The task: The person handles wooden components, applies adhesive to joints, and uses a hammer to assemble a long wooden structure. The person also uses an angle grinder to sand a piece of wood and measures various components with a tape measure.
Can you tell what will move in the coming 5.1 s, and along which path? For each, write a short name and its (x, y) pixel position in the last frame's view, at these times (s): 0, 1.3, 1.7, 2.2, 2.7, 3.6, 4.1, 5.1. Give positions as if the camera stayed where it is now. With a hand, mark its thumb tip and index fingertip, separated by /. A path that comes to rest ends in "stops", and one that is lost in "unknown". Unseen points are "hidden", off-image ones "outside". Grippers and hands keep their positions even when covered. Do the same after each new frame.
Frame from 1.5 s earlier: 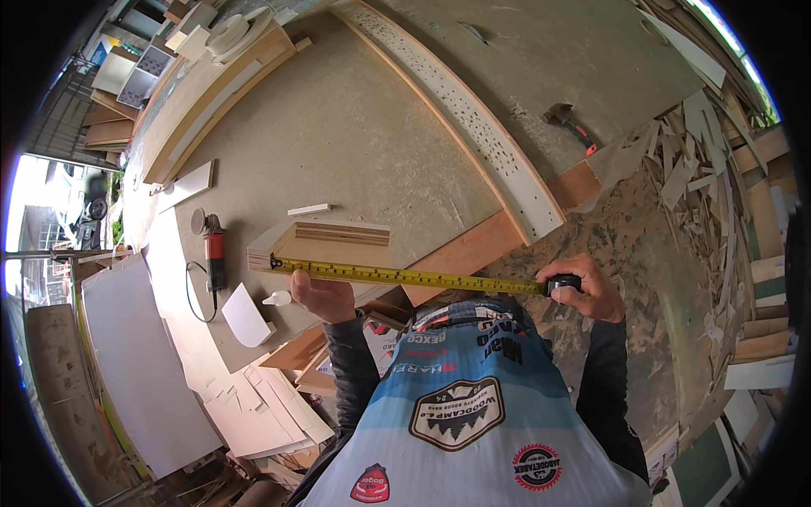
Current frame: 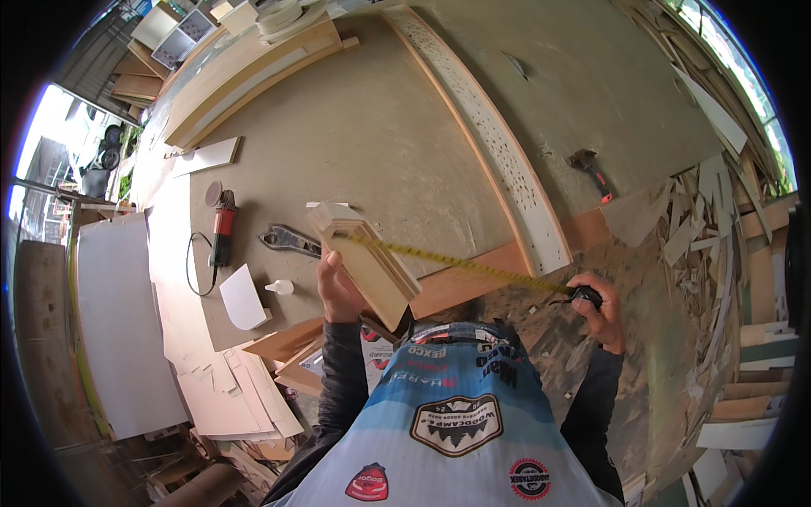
plywood corner piece with curved white rim: (367, 266) (355, 270) (326, 269) (378, 252) (399, 257) (373, 256) (380, 288) (383, 308)
black tape measure with yellow blade: (585, 298) (522, 291) (553, 294) (528, 296) (540, 311) (565, 281) (609, 236) (571, 171)
left hand: (326, 256)/(343, 233) (310, 282)/(309, 250) (358, 287)/(282, 237) (414, 275)/(394, 207) (400, 242)/(357, 227) (349, 252)/(343, 215) (346, 238)/(386, 240) (341, 254)/(376, 238)
right hand: (576, 302)/(574, 290) (515, 289)/(513, 281) (545, 287)/(541, 283) (526, 281)/(521, 276) (538, 298)/(533, 292) (558, 283)/(556, 275) (601, 235)/(602, 226) (563, 175)/(560, 165)

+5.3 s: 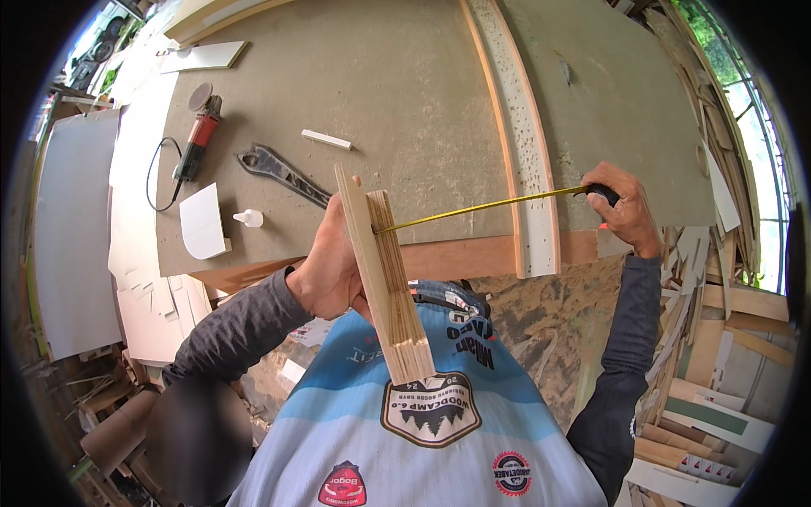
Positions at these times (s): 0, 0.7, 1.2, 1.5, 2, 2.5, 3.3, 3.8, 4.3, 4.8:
plywood corner piece with curved white rim: (385, 279) (389, 278) (392, 280) (393, 279) (393, 282) (377, 241) stops
black tape measure with yellow blade: (602, 194) (601, 196) (601, 197) (601, 197) (600, 199) (605, 228) (594, 241) stops
left hand: (345, 193)/(401, 219) (350, 188)/(408, 224) (353, 189)/(407, 222) (356, 190)/(412, 218) (356, 191)/(412, 224) (348, 179)/(376, 183) (339, 162)/(363, 172) (341, 163)/(363, 171) stops

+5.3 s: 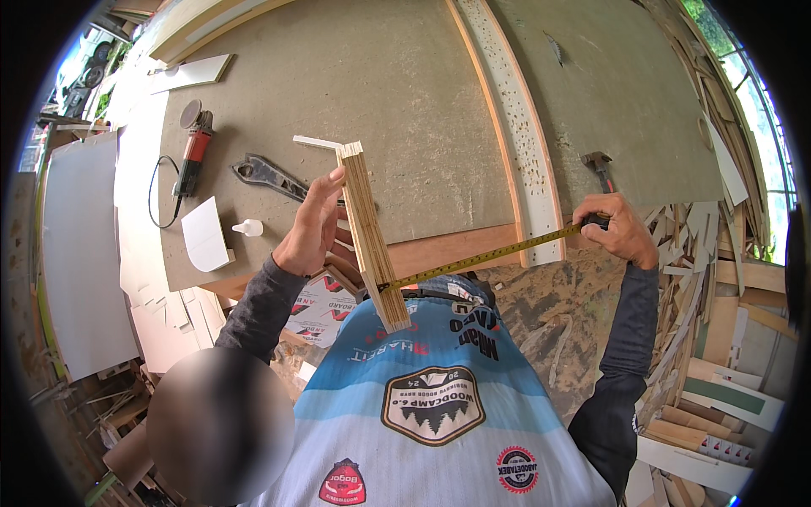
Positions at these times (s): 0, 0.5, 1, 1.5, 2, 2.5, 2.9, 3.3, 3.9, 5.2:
plywood corner piece with curved white rim: (371, 238) (371, 239) (372, 239) (356, 201) (336, 193) (304, 210) (295, 198) (291, 204) (290, 203) (319, 197)
black tape measure with yellow blade: (594, 223) (593, 224) (594, 225) (591, 223) (505, 269) (493, 272) (487, 265) (498, 257) (499, 262) (517, 252)
left hand: (326, 175)/(351, 174) (327, 174)/(353, 178) (329, 174)/(365, 185) (353, 212)/(323, 148) (348, 224)/(285, 185) (333, 238)/(293, 214) (316, 234)/(234, 231) (302, 242)/(222, 242) (294, 239)/(214, 237) (291, 236)/(264, 178)
right hand: (587, 230)/(582, 222) (585, 230)/(581, 223) (585, 230)/(581, 223) (580, 223)/(578, 220) (502, 261)/(499, 260) (481, 271)/(486, 264) (474, 262)/(486, 252) (481, 252)/(491, 242) (482, 257)/(492, 247) (505, 256)/(507, 243)

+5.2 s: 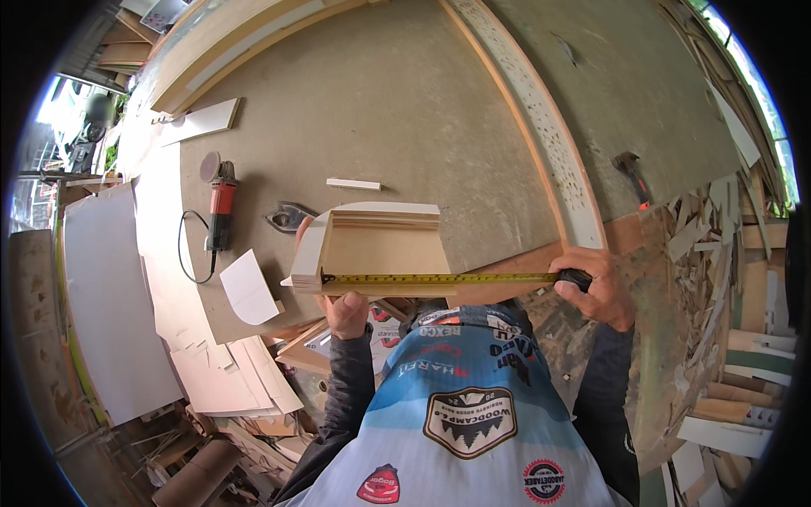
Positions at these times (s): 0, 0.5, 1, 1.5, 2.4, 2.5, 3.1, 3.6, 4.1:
plywood corner piece with curved white rim: (374, 250) (373, 248) (368, 248) (366, 250) (366, 249) (366, 249) (366, 248) (367, 244) (331, 235)
black tape measure with yellow blade: (573, 279) (575, 283) (574, 288) (571, 288) (570, 289) (570, 290) (571, 289) (567, 282) (522, 262)
left hand: (354, 296)/(310, 235) (345, 289)/(310, 233) (336, 283)/(305, 229) (334, 283)/(307, 232) (332, 282)/(306, 232) (333, 283)/(307, 231) (333, 281)/(306, 229) (337, 272)/(306, 226) (313, 266)/(292, 239)
right hand: (562, 286)/(562, 271) (562, 293)/(563, 275) (563, 299)/(562, 281) (561, 301)/(559, 280) (559, 302)/(558, 282) (558, 302)/(558, 282) (560, 302)/(558, 281) (556, 288)/(555, 272) (516, 249)/(514, 247)

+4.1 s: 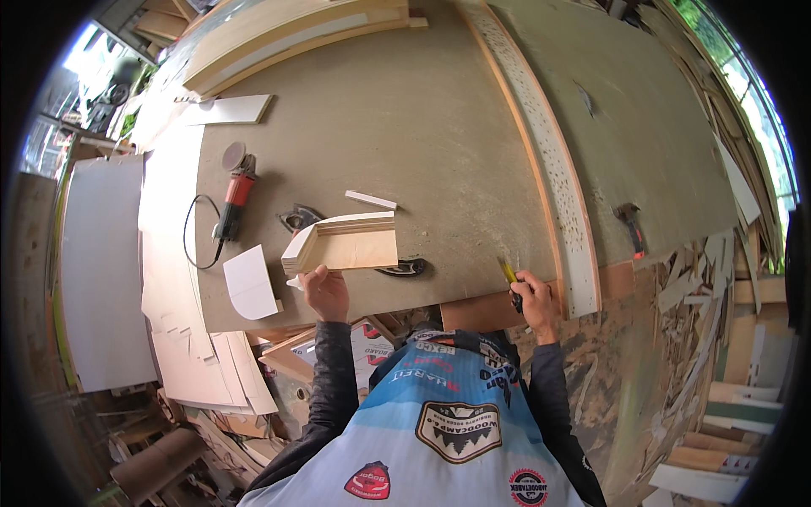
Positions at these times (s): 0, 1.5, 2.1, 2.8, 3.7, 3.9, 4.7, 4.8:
plywood corner piece with curved white rim: (345, 245) (385, 237) (386, 246) stops
black tape measure with yellow blade: (518, 295) (458, 238) (454, 241) (420, 229) (415, 235) (422, 245) (627, 262) (633, 262)
claw hammer with red and black handle: (632, 229) (632, 229) (632, 229) (632, 229) (622, 224) (616, 225) (648, 202) (648, 202)
left hand: (321, 271)/(303, 242) (384, 276)/(379, 259) (438, 282)/(429, 261) (429, 240)/(409, 224) (427, 238)/(401, 231) (435, 247)/(409, 238) (626, 263)/(608, 244) (631, 265)/(615, 246)
right hand: (514, 283)/(512, 281) (453, 234)/(468, 224) (490, 283)/(501, 263) (628, 339)/(627, 336) (615, 246)/(621, 230) (614, 245)/(618, 229) (641, 248)/(635, 222) (643, 262)/(624, 241)

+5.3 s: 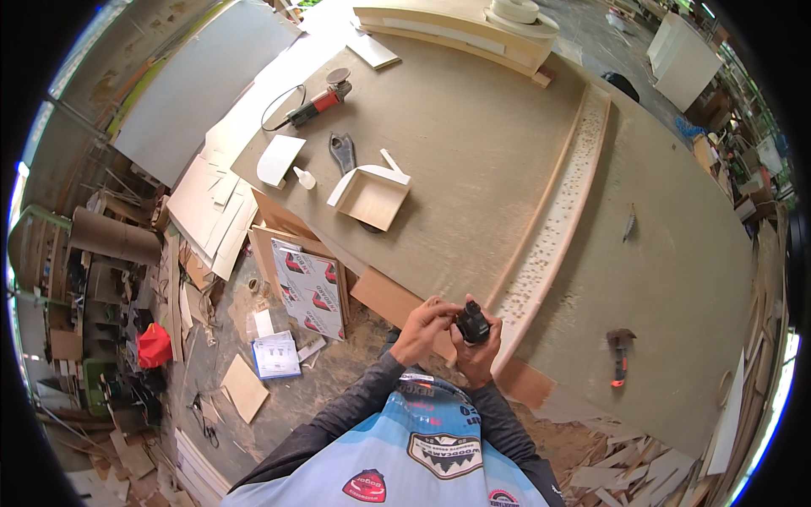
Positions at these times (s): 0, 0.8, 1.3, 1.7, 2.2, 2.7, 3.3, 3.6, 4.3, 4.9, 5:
black tape measure with yellow blade: (473, 323) (446, 249) (424, 245) (426, 244) (423, 243) (424, 242) (423, 241) (423, 241) (424, 250) (421, 258) (421, 258)
left hand: (451, 320)/(458, 309) (360, 215)/(357, 206) (352, 210)/(352, 198) (351, 215)/(355, 200) (351, 214)/(355, 201) (351, 214)/(355, 201) (351, 212)/(354, 200) (351, 208)/(348, 193) (349, 224)/(348, 206) (343, 230)/(342, 212) (343, 230)/(342, 211)
right hand: (453, 327)/(475, 310) (435, 256)/(438, 236) (415, 248)/(421, 235) (418, 245)/(424, 235) (416, 245)/(422, 236) (416, 246)/(422, 236) (415, 246)/(421, 236) (415, 246)/(421, 235) (416, 257)/(421, 244) (415, 268)/(416, 254) (415, 267)/(416, 254)

